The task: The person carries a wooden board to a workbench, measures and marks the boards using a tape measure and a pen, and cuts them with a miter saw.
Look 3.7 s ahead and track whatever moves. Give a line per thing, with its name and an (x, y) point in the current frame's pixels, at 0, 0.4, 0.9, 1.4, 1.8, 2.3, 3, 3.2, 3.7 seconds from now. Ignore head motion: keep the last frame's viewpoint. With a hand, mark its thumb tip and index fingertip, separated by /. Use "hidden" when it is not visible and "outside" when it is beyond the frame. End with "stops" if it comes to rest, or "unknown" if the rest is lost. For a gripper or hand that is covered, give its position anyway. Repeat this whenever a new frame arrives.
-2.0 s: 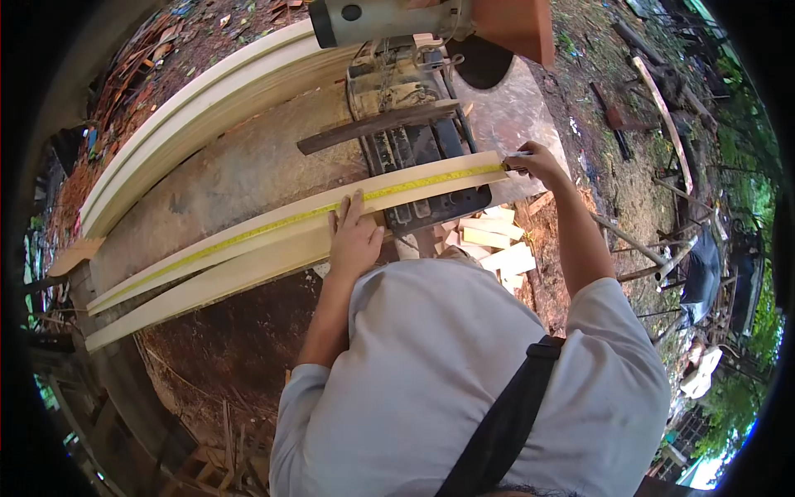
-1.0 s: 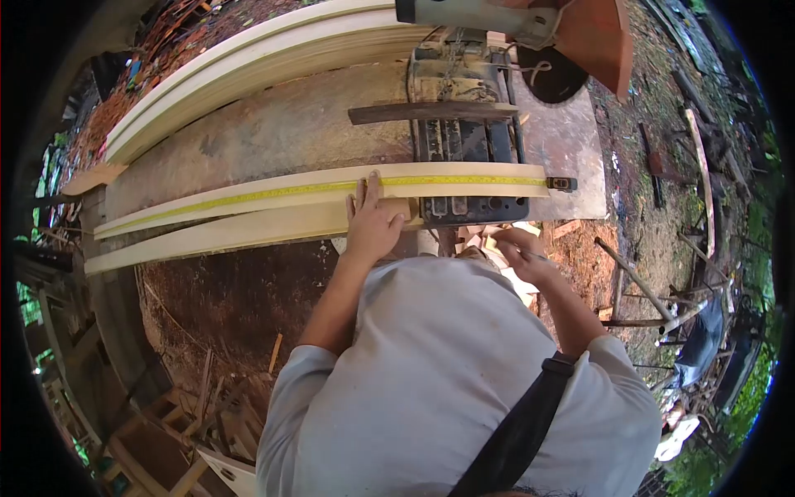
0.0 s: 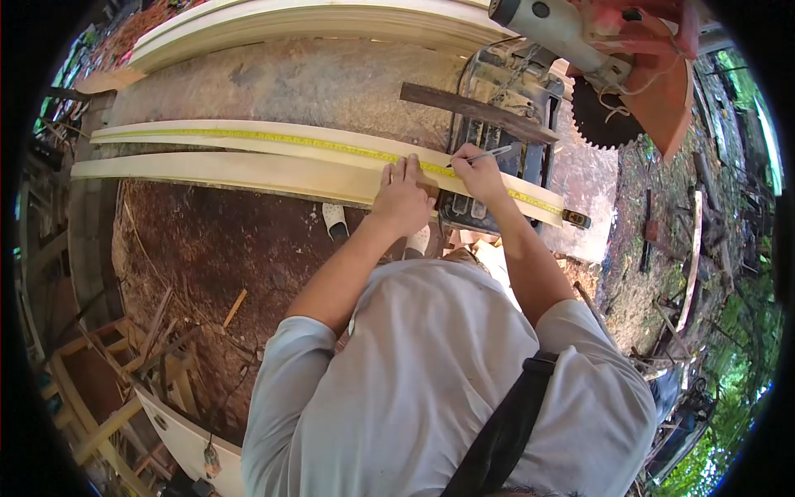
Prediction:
yellow and black tape measure: (576, 219) (576, 219) (576, 219) (576, 219) (566, 211) (578, 244) (495, 242) (461, 223) (391, 165)
pen: (484, 155) (482, 156) (482, 154) (478, 172) (570, 205) hidden hidden hidden (477, 211)
left hand: (433, 201)/(414, 196) (430, 200)/(412, 196) (429, 200)/(412, 195) (428, 200)/(411, 197) (426, 196)/(414, 189) (267, 134)/(283, 138) (250, 141)/(261, 138) (348, 155)/(369, 155) (388, 137)/(395, 149)
right hand: (455, 160)/(456, 162) (455, 160)/(456, 162) (454, 159)/(455, 160) (465, 166)/(464, 160) (558, 206)/(567, 203) (569, 243)/(569, 239) (480, 252)/(492, 248) (447, 239)/(455, 219) (471, 182)/(471, 171)

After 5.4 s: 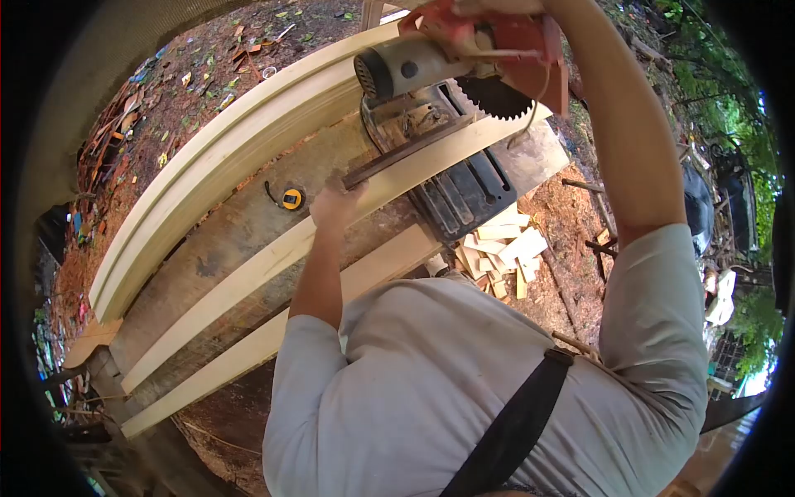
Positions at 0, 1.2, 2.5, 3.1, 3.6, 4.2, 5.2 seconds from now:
red and grey miter saw head: hidden (486, 85) (491, 110) stops

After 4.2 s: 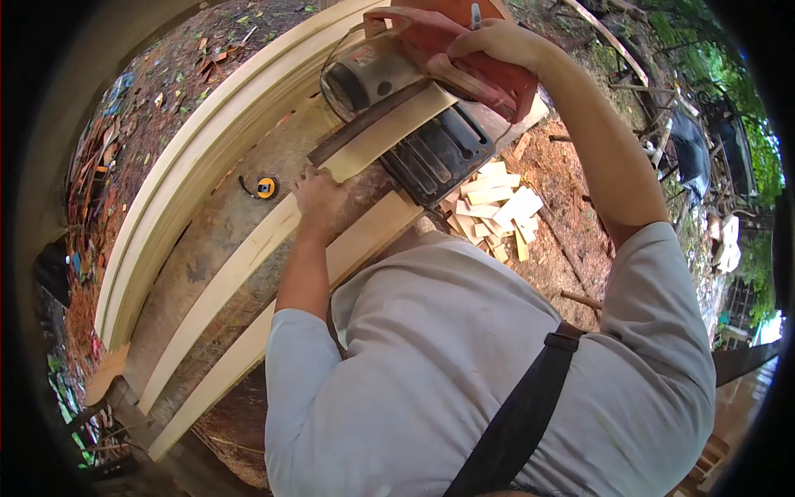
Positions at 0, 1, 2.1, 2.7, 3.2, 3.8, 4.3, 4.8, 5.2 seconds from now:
pen: (476, 16) (477, 18) hidden (478, 79) (440, 134) (368, 249) (256, 254) (253, 261) (172, 327)
long pale wooden board: (286, 216) (285, 217) (280, 235) (266, 248) (266, 248) (266, 248) (266, 248) (270, 281) (252, 317)
red and grey miter saw head: (443, 60) (442, 60) outside stops
short pale wooden offcut: hidden hidden (494, 69) (475, 78) (559, 132) hidden hidden hidden hidden
left hand: (355, 180)/(327, 178) (353, 181)/(325, 175) (343, 203)/(313, 195) (359, 210)/(326, 208) (293, 339)/(289, 345) (308, 371)/(307, 376) (254, 389)/(261, 388) (173, 363)/(178, 356) (155, 419)/(155, 420)
right hand: (452, 48)/(455, 58) (453, 52)/(455, 60) (642, 14)/(620, 9) (467, 87)/(467, 85) (544, 150)/(548, 150) (352, 270)/(356, 272) (257, 264)/(242, 239) (259, 270)/(242, 253) (186, 348)/(169, 330)

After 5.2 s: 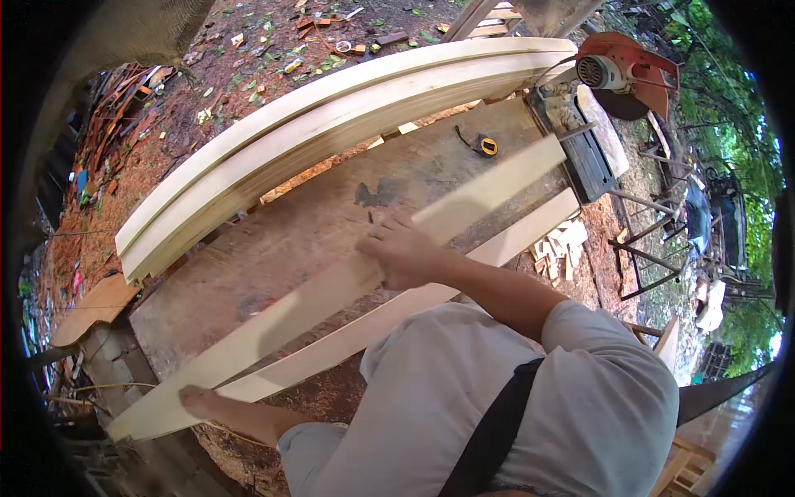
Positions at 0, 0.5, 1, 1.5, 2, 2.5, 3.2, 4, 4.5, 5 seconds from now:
pen: (376, 242) (448, 93) (469, 85) (485, 164) (495, 251) (511, 241) (540, 183) (543, 178) (632, 133) hidden
long pale wooden board: (348, 280) (323, 177) (341, 131) (341, 104) stops
long pale wooden board: (366, 331) (366, 331) (366, 331) (366, 331) (396, 308) (382, 300) (444, 207) (454, 197) (487, 185) hidden
left hand: (182, 390)/(179, 391) (140, 337)/(140, 332) (210, 186)/(223, 194) (284, 243)/(276, 245) (327, 360)/(322, 340) (311, 331)/(304, 319) (392, 259)/(378, 244) (398, 242)/(386, 229) (548, 176)/(536, 160) unknown
right hand: (388, 274)/(370, 245) (447, 112)/(433, 84) (466, 86)/(479, 69) (488, 175)/(496, 161) (498, 261)/(488, 239) (514, 250)/(508, 244) (539, 186)/(541, 177) (545, 177)/(544, 172) (635, 133)/(632, 125) unknown

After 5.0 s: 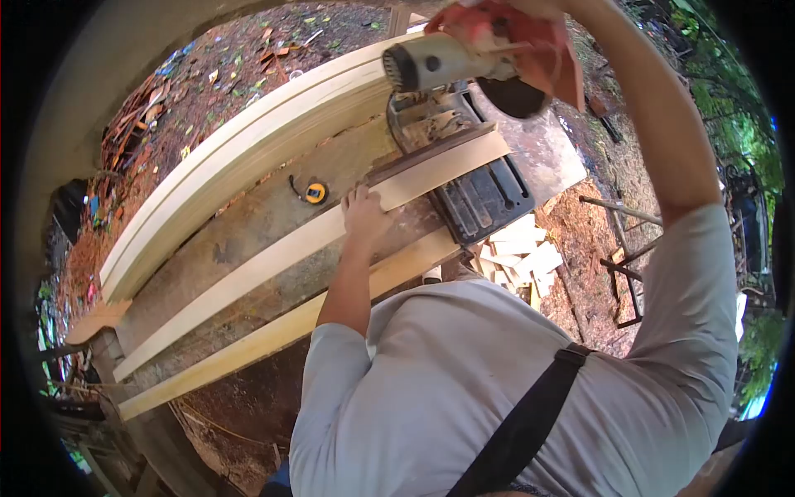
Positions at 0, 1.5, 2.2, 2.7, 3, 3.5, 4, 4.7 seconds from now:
pen: hidden (546, 90) (538, 89) (614, 195) (544, 194) (518, 169) (468, 189) (373, 231)
long pale wooden board: hidden (306, 239) (315, 253) (326, 266) (339, 261) (361, 254) (301, 265) (301, 265)
red and grey miter saw head: hidden (505, 111) (508, 101) (497, 52) stops
thin wooden sliver: hidden hidden hidden (509, 142) (509, 142) (530, 152) hidden hidden

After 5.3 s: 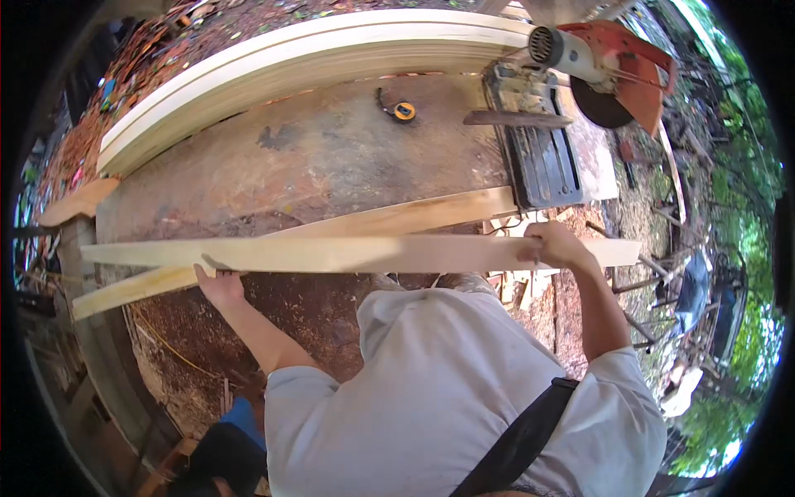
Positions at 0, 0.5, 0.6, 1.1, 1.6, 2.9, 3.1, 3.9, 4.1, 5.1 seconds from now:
yellow and black tape measure: (404, 112) (404, 112) (404, 112) (404, 112) (404, 112) (404, 112) (404, 112) (442, 167) (432, 181) (470, 117)
pen: (535, 255) (541, 287) (537, 287) (586, 268) (648, 292) (514, 191) (494, 192) (462, 149) (440, 184) (474, 131)
long pale wooden board: (360, 253) (301, 256) (255, 250) (166, 222) (359, 134) (383, 205) (382, 198) (376, 178) stops
left hand: (196, 267)/(211, 259) (183, 298)/(215, 271) (153, 316)/(189, 280) (153, 410)/(158, 318) (488, 318)/(435, 323) (305, 183)/(291, 189) (319, 149)/(311, 160) (455, 172)/(442, 164) (427, 174)/(423, 174) (301, 204)/(294, 208)
right hand: (520, 255)/(529, 245) (537, 288)/(542, 278) (531, 289)/(534, 275) (585, 263)/(584, 260) (660, 287)/(657, 281) (507, 185)/(502, 189) (485, 184)/(480, 190) (455, 151)/(440, 153) (437, 192)/(424, 167) (470, 123)/(466, 117)

